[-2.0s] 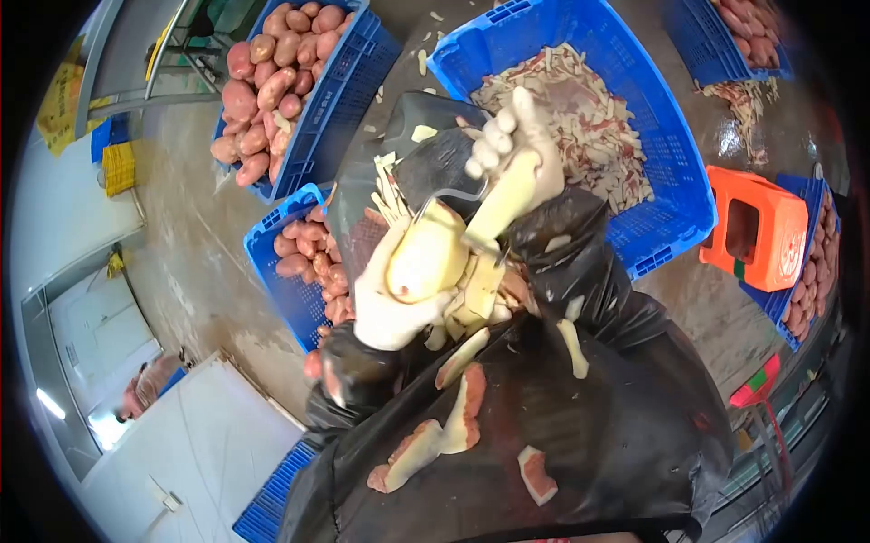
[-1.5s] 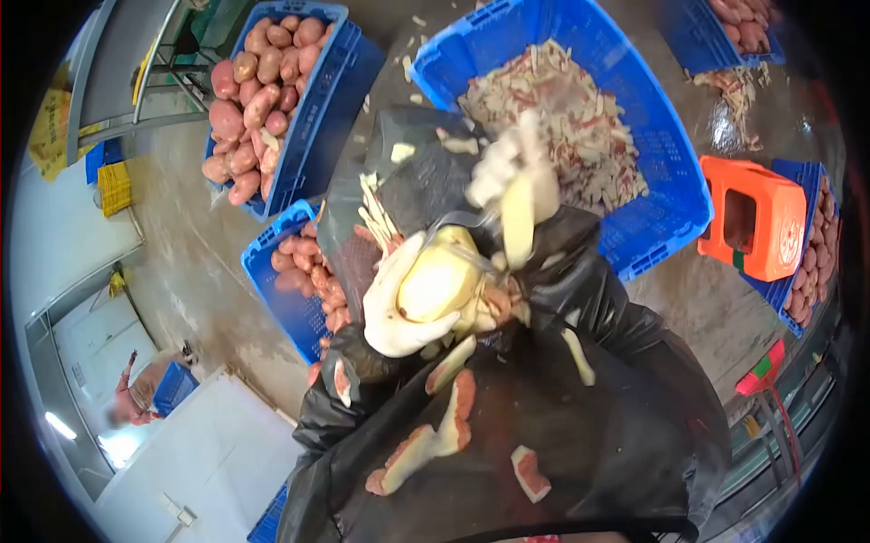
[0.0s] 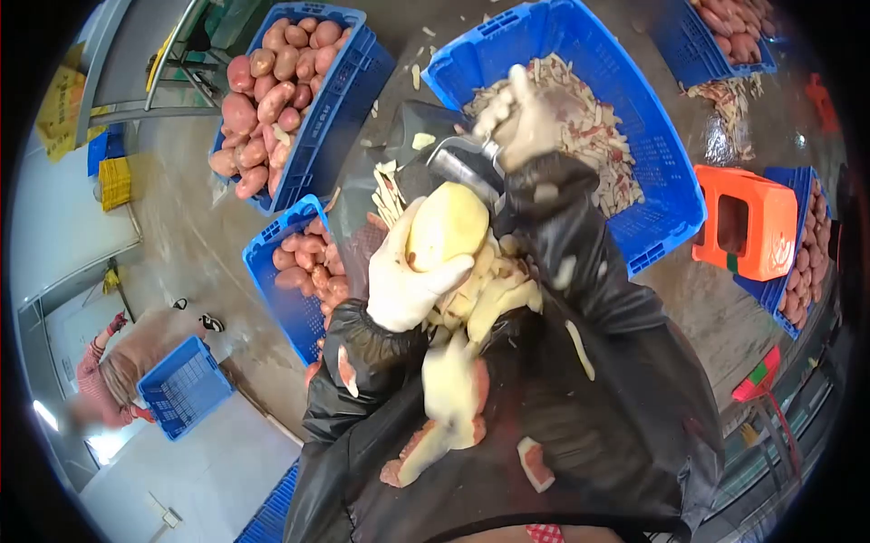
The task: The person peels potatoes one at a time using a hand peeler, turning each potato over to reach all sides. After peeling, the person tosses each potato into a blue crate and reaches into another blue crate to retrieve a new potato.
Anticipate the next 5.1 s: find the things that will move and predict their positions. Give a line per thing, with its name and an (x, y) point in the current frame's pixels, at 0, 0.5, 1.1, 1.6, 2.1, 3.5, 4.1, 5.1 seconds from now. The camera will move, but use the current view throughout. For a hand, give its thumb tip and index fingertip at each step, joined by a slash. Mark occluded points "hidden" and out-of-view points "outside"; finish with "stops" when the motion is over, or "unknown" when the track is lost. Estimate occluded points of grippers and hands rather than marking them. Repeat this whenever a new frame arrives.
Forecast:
metal hand peeler: (469, 163) (470, 182) (452, 239) (450, 239) (450, 232) (472, 146) (437, 226) (463, 169)
large red potato: (447, 231) (410, 231) (442, 251) (437, 247) (431, 245) (449, 230) (432, 233) (441, 232)
left hand: (464, 264)/(427, 212) (401, 270)/(395, 224) (470, 294)/(411, 216) (464, 294)/(400, 217) (423, 275)/(392, 212) (470, 275)/(423, 195) (460, 272)/(409, 191) (452, 258)/(406, 208)
right hand: (524, 66)/(512, 102) (556, 108)/(532, 127) (502, 111)/(478, 147) (510, 106)/(490, 135) (511, 95)/(505, 130) (518, 76)/(507, 112) (511, 96)/(487, 135) (533, 90)/(514, 119)

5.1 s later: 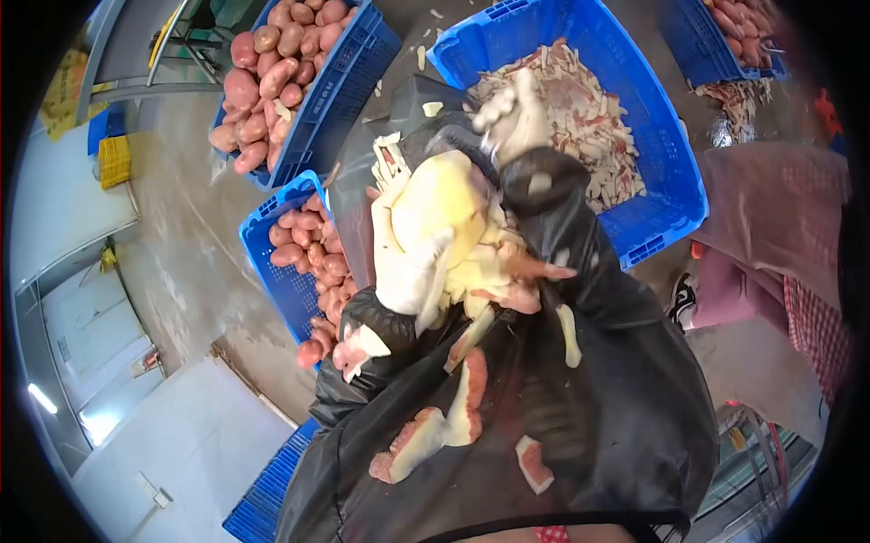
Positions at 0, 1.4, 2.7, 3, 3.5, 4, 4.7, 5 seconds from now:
metal hand peeler: (465, 147) (452, 184) (463, 210) (479, 174) (481, 160) (470, 146) (464, 211) (483, 177)
large red potato: (440, 208) (439, 200) (448, 225) (463, 226) (455, 230) (433, 216) (438, 235) (451, 224)
left hand: (450, 235)/(406, 182) (471, 245)/(425, 175) (473, 267)/(442, 194) (481, 267)/(439, 196) (475, 274)/(428, 203) (454, 255)/(413, 195) (449, 261)/(424, 203) (459, 254)/(436, 199)
right hand: (540, 72)/(519, 99) (489, 80)/(483, 130) (522, 85)/(504, 123) (542, 78)/(521, 110) (543, 73)/(529, 104) (523, 64)/(514, 91) (533, 87)/(511, 119) (546, 83)/(537, 116)

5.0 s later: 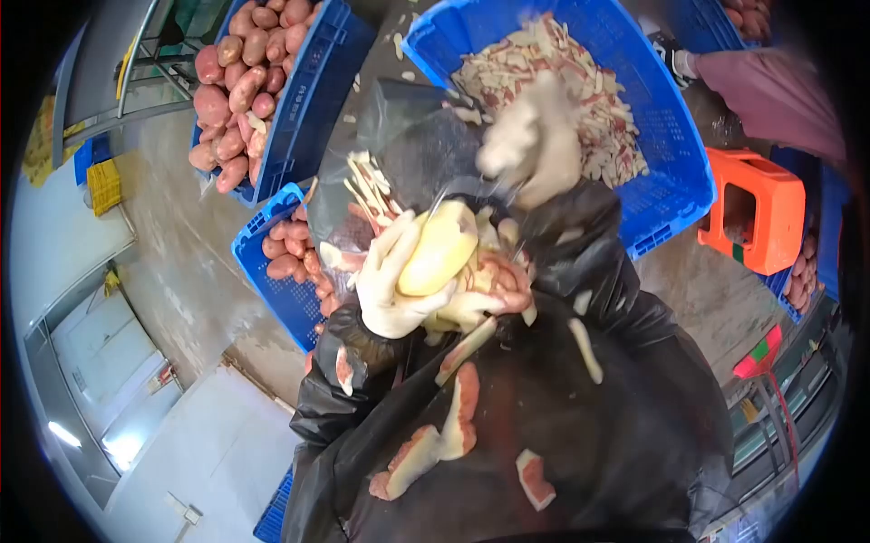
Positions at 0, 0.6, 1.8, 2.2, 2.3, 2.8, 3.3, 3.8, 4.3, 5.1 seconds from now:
metal hand peeler: (469, 194) (463, 163) (549, 169) (458, 153) (468, 161) (508, 197) hidden hidden hidden (786, 348)
large red potato: (438, 248) (418, 235) hidden hidden hidden hidden hidden hidden hidden hidden
dark gray cloth: (432, 163) (432, 163) (432, 163) (432, 163) (457, 173) (462, 165) (462, 174) (674, 41) (669, 154) (737, 231)
left hand: (450, 277)/(418, 225) (439, 278)/(400, 216) unknown
right hand: (536, 76)/(528, 118) (529, 71)/(515, 107) (591, 68)/(576, 104) (433, 176)/(431, 140) (445, 188)/(441, 135) (512, 194)/(502, 164) (471, 186)/(473, 139) (751, 106)/(753, 105) (820, 154)/(800, 127) unknown

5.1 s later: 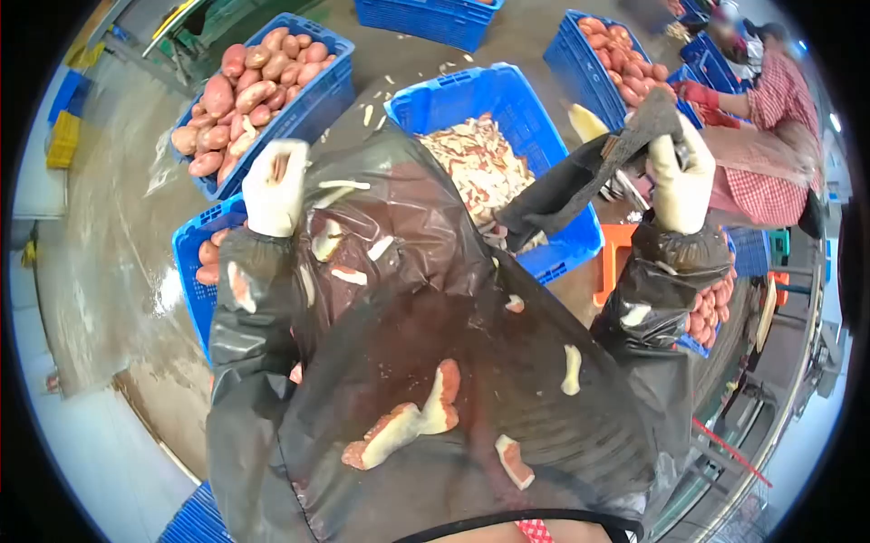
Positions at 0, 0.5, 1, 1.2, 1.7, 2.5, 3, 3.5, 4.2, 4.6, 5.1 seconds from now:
metal hand peeler: (633, 187) (665, 215) (446, 210) (395, 212) (396, 255) (423, 197) (416, 196) (450, 167) (424, 204) (434, 164) (437, 167)
small red potato: hidden hidden hidden hidden hidden (416, 220) (420, 225) (414, 215) (411, 217) (403, 209) (400, 197)
dark gray cloth: (591, 170) (613, 177) (381, 241) (387, 238) (364, 207) stops
left hand: (316, 163)/(312, 155) (527, 209)/(554, 158) (337, 271)/(324, 233) (396, 304)/(401, 282) (235, 242)/(233, 237) (423, 244)/(409, 195) (431, 250)/(404, 208) (421, 228)/(397, 196) (391, 214)/(401, 207) (415, 227)/(386, 192) (400, 203)/(394, 194)
right hand: (648, 131)/(647, 108) (689, 179)/(691, 165) (378, 161)/(376, 126) (425, 129)/(401, 131) (436, 169)/(397, 185) (475, 132)/(457, 147) (456, 134)/(441, 148) (482, 132)/(472, 137) (474, 139)/(456, 142) (476, 119)/(462, 124) (483, 120)/(462, 126)

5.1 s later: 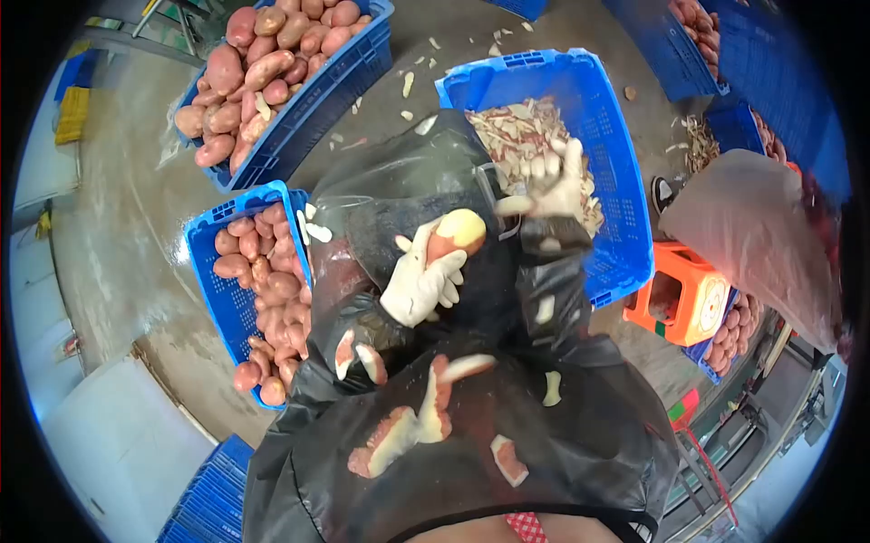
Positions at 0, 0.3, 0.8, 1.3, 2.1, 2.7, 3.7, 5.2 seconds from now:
metal hand peeler: (503, 198) (468, 233) (446, 245) (497, 228) (505, 220) (489, 228) (481, 204) (501, 213)
small red potato: (455, 238) (454, 233) (436, 245) (454, 269) (474, 290) (476, 291) (458, 248) (468, 268)
left hand: (457, 252)/(447, 228) (442, 238)/(454, 232) (386, 224)/(431, 202) (443, 252)/(466, 232) (470, 315)/(486, 264) (462, 295)/(490, 272) (466, 275)/(469, 222) (481, 305)/(477, 241)
right hand: (567, 147)/(540, 149) (571, 155)/(546, 158) (527, 153)/(492, 161) (576, 161)/(548, 177) (559, 165)/(533, 175) (541, 151)/(516, 167) (560, 151)/(528, 160) (559, 148)/(535, 158)

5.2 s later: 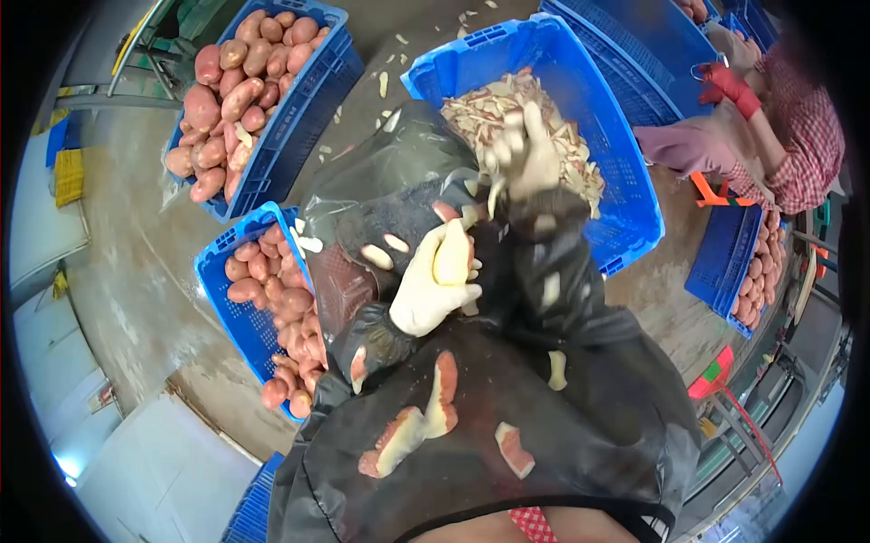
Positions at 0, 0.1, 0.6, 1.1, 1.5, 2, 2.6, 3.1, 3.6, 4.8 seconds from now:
metal hand peeler: (476, 193) (450, 263) (461, 192) (478, 195) (471, 175) (438, 187) (395, 182) (487, 188) (462, 206) (470, 171)
small red potato: (453, 255) (452, 264) (443, 252) (438, 249) (378, 273) hidden hidden hidden hidden hidden
oblong red potato: hidden hidden hidden hidden hidden (214, 281) (222, 264) (461, 240) (441, 229) (432, 217)
left hand: (472, 291)/(458, 226) (466, 295)/(455, 224) (433, 266)/(444, 219) (427, 271)/(444, 228) (344, 252)/(383, 235) (214, 262)/(213, 256) (236, 275)/(232, 243) (469, 270)/(444, 227) (436, 260)/(429, 236) (441, 240)/(412, 198)
right hand: (523, 114)/(500, 130) (511, 126)/(482, 146) (523, 126)/(494, 144) (532, 106)/(508, 120) (535, 89)/(511, 106) (480, 102)/(453, 117) (471, 82)/(429, 98) (551, 127)/(532, 144) (526, 118)/(501, 136) (534, 95)/(514, 109)

